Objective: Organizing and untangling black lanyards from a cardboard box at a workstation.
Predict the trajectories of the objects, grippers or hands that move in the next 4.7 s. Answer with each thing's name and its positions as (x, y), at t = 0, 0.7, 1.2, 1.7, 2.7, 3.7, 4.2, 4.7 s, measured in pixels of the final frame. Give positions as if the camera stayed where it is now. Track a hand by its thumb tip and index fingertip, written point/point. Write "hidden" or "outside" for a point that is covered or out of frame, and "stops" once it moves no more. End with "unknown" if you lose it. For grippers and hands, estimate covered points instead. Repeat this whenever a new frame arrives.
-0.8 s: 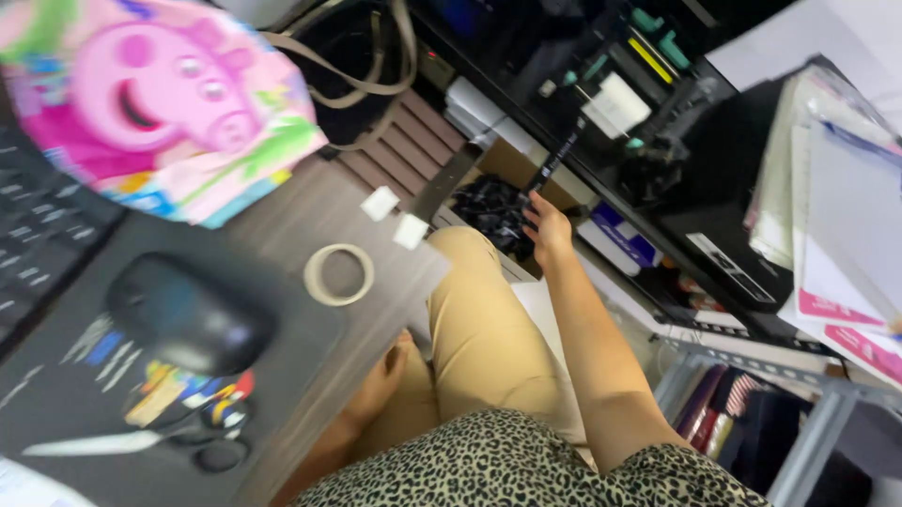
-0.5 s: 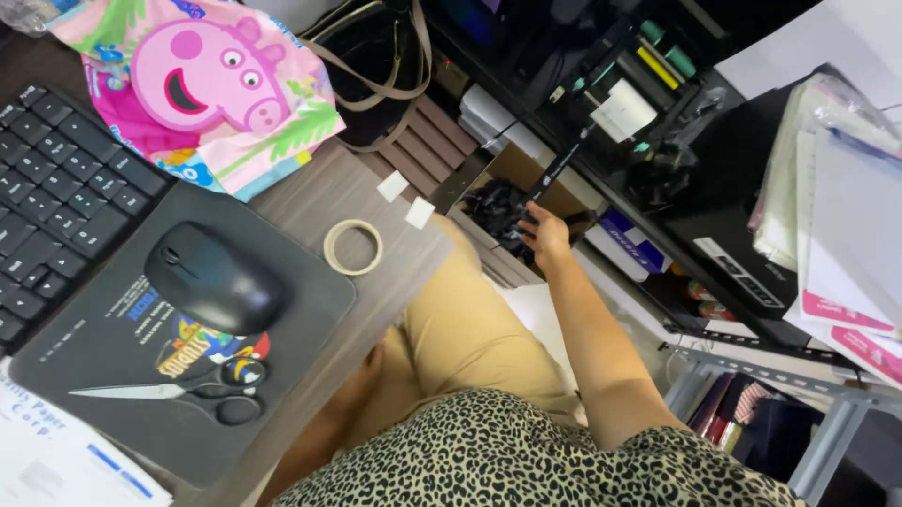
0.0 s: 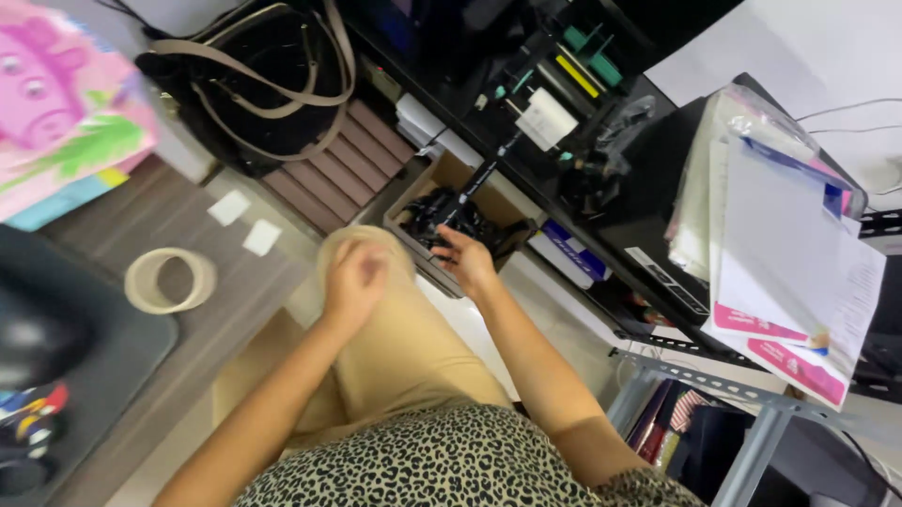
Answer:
black lanyard ribbon with white print: (474, 183) (483, 180) (476, 181) (480, 169) (469, 181) (462, 188) stops
left hand: (385, 263)/(382, 248) (462, 207)/(459, 206) (435, 233)/(431, 230) (436, 268)/(439, 256) (426, 277)/(425, 278) (427, 277)/(428, 276) (416, 242)/(409, 225) (445, 227)/(431, 213)
right hand: (448, 233)/(440, 226) (480, 228)/(472, 220) (479, 177)/(479, 175) (456, 192)/(460, 197) (435, 209)/(440, 212) (418, 238)/(422, 242) (415, 256)/(418, 257) (413, 270)/(417, 264)

